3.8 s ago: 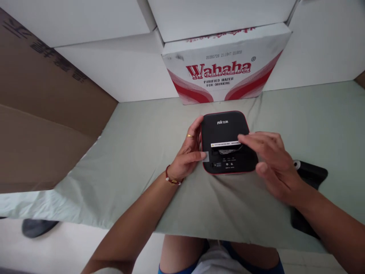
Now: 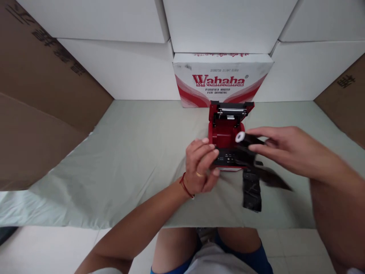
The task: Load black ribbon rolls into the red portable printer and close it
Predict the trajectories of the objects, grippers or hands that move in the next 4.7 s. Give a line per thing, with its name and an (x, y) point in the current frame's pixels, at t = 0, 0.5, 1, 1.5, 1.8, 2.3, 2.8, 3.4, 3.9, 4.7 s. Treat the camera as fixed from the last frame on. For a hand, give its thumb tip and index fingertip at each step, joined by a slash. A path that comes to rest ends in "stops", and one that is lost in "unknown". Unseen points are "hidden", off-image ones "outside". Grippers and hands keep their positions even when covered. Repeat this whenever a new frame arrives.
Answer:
black ribbon roll: (250, 143) (225, 135) (225, 140) stops
left hand: (217, 172)/(220, 153) (229, 174)/(237, 164) (231, 177)/(242, 166) (237, 180)/(247, 171) (237, 180)/(246, 173) (202, 148)/(216, 141) (210, 147)/(211, 132) (213, 151)/(205, 120) (213, 152)/(207, 123) (214, 151)/(211, 126)
right hand: (251, 149)/(244, 140) (228, 132)/(221, 126) unknown

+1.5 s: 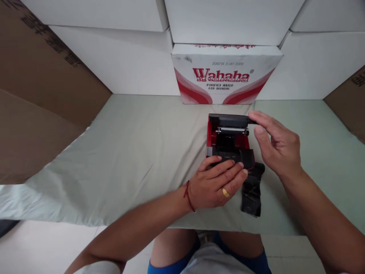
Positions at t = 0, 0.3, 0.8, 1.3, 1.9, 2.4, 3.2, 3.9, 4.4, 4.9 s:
black ribbon roll: (252, 185) (252, 185) (252, 185) (252, 185) (252, 185) (252, 185) (252, 185) (252, 185) (252, 185) (286, 163)
black ribbon roll: (226, 142) (226, 142) (226, 142) (226, 142) (226, 142) (226, 142) (227, 138) (258, 163) (289, 187) (280, 201)
left hand: (236, 184)/(247, 175) (236, 184)/(246, 176) (199, 148)/(215, 141) (208, 147)/(210, 131) (212, 151)/(204, 118) (211, 152)/(206, 121) (212, 151)/(211, 124) stops
right hand: (256, 127)/(245, 116) (248, 149)/(236, 142) (247, 150)/(236, 144) (239, 171)/(230, 157) (242, 172)/(232, 163) (237, 133)/(230, 133) (232, 137)/(229, 131) unknown

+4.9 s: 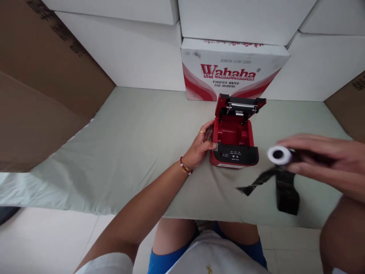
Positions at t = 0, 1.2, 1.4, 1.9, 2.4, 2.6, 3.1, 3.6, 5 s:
black ribbon roll: (291, 158) (231, 135) (231, 135) (231, 135) (231, 135) (231, 135) (231, 135) (231, 135) (289, 163)
left hand: (218, 145)/(216, 122) (238, 171)/(247, 162) (238, 173)/(248, 164) (241, 173)/(249, 168) (238, 175)/(247, 168) (222, 160)/(224, 138) (220, 148)/(213, 111) (218, 145)/(213, 115) (214, 137)/(214, 125)
right hand: (276, 160)/(264, 146) (266, 105)/(253, 97) (266, 129)/(251, 119) (255, 152)/(244, 144) (250, 160)/(249, 139) (250, 165)/(243, 154) (254, 162)/(244, 156) (252, 161)/(245, 156) (290, 159)/(280, 148)

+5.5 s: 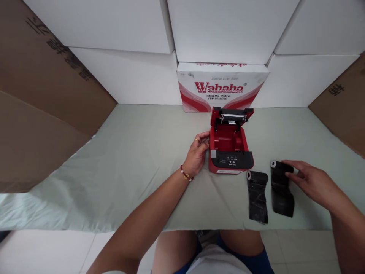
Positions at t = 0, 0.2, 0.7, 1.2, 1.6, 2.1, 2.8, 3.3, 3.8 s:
black ribbon roll: (282, 179) (269, 169) (236, 144) (226, 141) (225, 141) hidden hidden hidden hidden
left hand: (210, 146)/(210, 134) (210, 146)/(210, 134) (214, 160)/(214, 145) (231, 176)/(243, 164) (231, 177)/(244, 168) (231, 176)/(243, 169) (205, 144)/(204, 126) (217, 155)/(211, 117) (216, 154)/(208, 120)

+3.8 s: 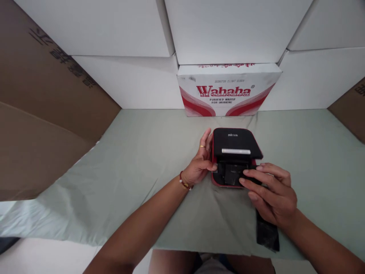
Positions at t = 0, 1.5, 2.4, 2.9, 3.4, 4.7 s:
black ribbon roll: (267, 232) (267, 232) (267, 232) (267, 232) (267, 216) (233, 148)
black ribbon roll: hidden (233, 151) (272, 172) (297, 186) (293, 219) (293, 219)
left hand: (219, 167)/(211, 127) (204, 143)/(205, 138) (204, 149)/(197, 147) unknown
right hand: (252, 187)/(241, 182) (238, 151)/(236, 145) unknown

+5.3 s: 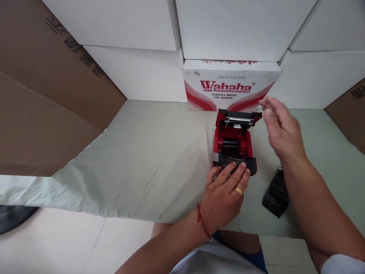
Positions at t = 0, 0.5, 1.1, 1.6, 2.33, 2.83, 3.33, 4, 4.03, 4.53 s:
red and black portable printer: (234, 143) (235, 148) (232, 150) (233, 150) (233, 150) (234, 147) stops
black ribbon roll: (230, 145) (230, 145) (230, 145) (230, 145) (230, 145) (230, 145) (228, 145) (270, 180) (260, 185) (247, 188)
black ribbon roll: (277, 194) (277, 194) (277, 194) (277, 194) (277, 194) (277, 194) (277, 194) (277, 194) (277, 194) (284, 186)
left hand: (239, 188)/(252, 172) (239, 187)/(250, 173) (220, 166)/(221, 144) (211, 154)/(219, 143) (217, 155)/(208, 127) (216, 156)/(212, 129) (216, 156)/(216, 132) stops
right hand: (266, 111)/(264, 99) (258, 147)/(245, 139) (251, 163)/(241, 152) (250, 164)/(241, 152) (250, 176)/(241, 172) (247, 154)/(243, 162) (235, 145)/(231, 142) (268, 174)/(264, 168) (265, 175)/(261, 170) (289, 173)/(287, 170)

